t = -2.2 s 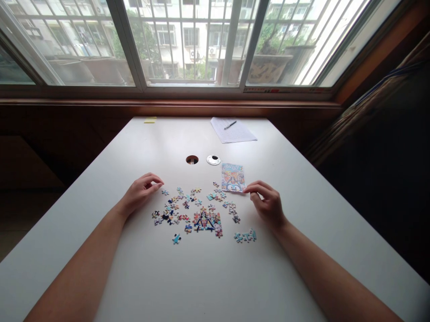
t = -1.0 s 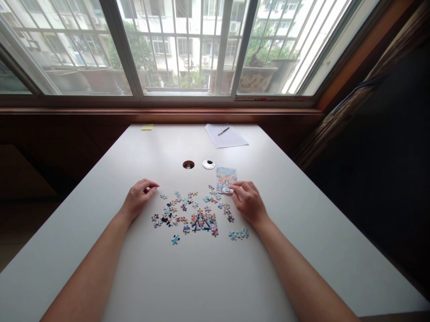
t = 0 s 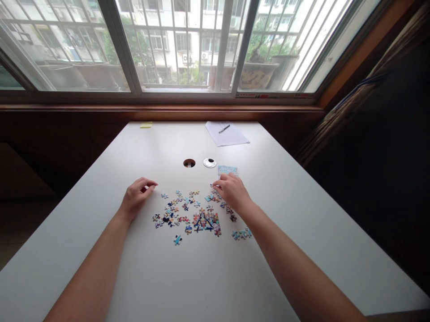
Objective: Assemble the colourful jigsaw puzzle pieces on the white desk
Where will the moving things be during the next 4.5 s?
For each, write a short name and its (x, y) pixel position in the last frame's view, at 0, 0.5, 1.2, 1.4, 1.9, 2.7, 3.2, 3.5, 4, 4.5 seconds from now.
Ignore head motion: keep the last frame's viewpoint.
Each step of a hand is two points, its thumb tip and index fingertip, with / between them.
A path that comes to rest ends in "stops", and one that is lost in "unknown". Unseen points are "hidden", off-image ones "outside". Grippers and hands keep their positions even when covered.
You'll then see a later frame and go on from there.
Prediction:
dark jigsaw piece: (212, 186) (212, 186) (210, 187) (210, 188) (210, 188) (209, 191) (212, 205) (211, 207) (211, 209) (210, 213)
left hand: (154, 186)/(157, 187) (154, 186)/(157, 187) (154, 186)/(157, 187) (155, 186)/(157, 187) (154, 186)/(157, 187) (154, 186)/(157, 186) (179, 209)/(189, 206) (195, 226)/(208, 218) (194, 230)/(208, 224) (195, 231)/(209, 227)
right hand: (215, 187)/(213, 188) (217, 185)/(215, 185) (214, 186)/(211, 187) (212, 187)/(211, 187) (212, 187)/(211, 188) (213, 191)/(211, 192) (219, 206)/(216, 205) (217, 208)/(216, 206) (217, 209)/(217, 207) (216, 214)/(213, 213)

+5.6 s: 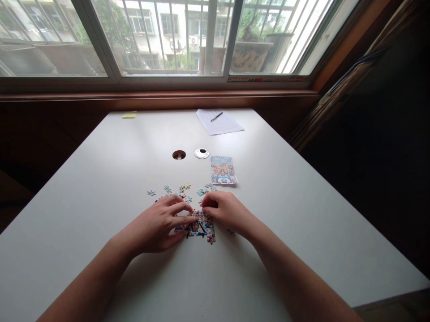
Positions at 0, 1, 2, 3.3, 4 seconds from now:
left hand: (184, 230)/(201, 222) (183, 229)/(201, 220) (183, 229)/(202, 219) (141, 192)/(143, 192) (141, 211)/(143, 211)
right hand: (209, 210)/(204, 209) (205, 213)/(202, 213) (206, 214)/(204, 215) (202, 205)/(201, 203) (199, 209)/(198, 209)

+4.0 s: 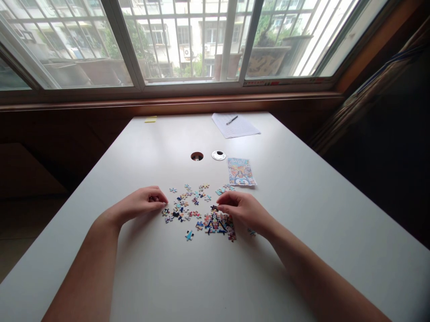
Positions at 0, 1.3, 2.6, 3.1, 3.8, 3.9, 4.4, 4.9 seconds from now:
dark jigsaw piece: (214, 208) (203, 222) (206, 218) stops
left hand: (166, 206)/(166, 206) (167, 212)/(169, 211) (173, 213)/(177, 212) (174, 218)/(181, 215) (168, 212)/(173, 213) (168, 213)/(174, 214) (168, 216)/(176, 218) (167, 208)/(174, 211)
right hand: (219, 207)/(218, 207) (209, 222)/(208, 222) (212, 218)/(212, 218) stops

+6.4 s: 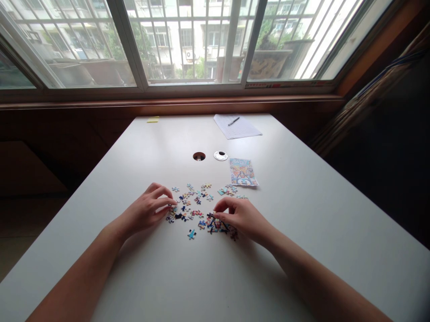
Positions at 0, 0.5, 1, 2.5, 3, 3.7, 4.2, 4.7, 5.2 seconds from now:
dark jigsaw piece: (210, 216) (211, 214) (221, 201) (226, 196) (226, 196) (226, 197) stops
left hand: (170, 207)/(177, 207) (165, 196)/(171, 195) (166, 196)/(173, 191) (171, 201)/(180, 196) (176, 207)/(185, 201) (178, 207)/(187, 202) (181, 206)/(187, 202) (183, 204)/(187, 201) (179, 202)/(185, 199)
right hand: (217, 215)/(217, 215) (218, 213)/(218, 214) (226, 200)/(225, 201) (230, 196)/(230, 197) (231, 196)/(230, 197) (232, 197)/(231, 198) (235, 197)/(233, 199) stops

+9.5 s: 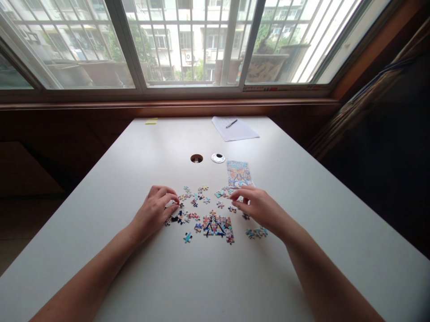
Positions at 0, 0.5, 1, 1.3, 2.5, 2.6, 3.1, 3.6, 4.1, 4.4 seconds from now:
multicoloured jigsaw piece: (179, 204) (180, 205) (201, 219) (203, 221) (222, 213) (222, 213) (221, 215) stops
left hand: (177, 204)/(178, 204) (178, 205)/(178, 205) (197, 219)/(195, 215) (200, 222)/(198, 218) (208, 232)/(217, 221) (208, 231)/(217, 221) (209, 232)/(218, 223) (211, 234)/(221, 220) (210, 234)/(221, 220) (207, 233)/(218, 226)
right hand: (235, 202)/(232, 204) (230, 205)/(227, 206) (210, 224)/(205, 222) (211, 223)/(208, 224) (226, 211)/(226, 212) (226, 212)/(225, 213) (226, 214)/(224, 216) (226, 216)/(221, 217) (232, 210)/(225, 209) (236, 207)/(230, 208)

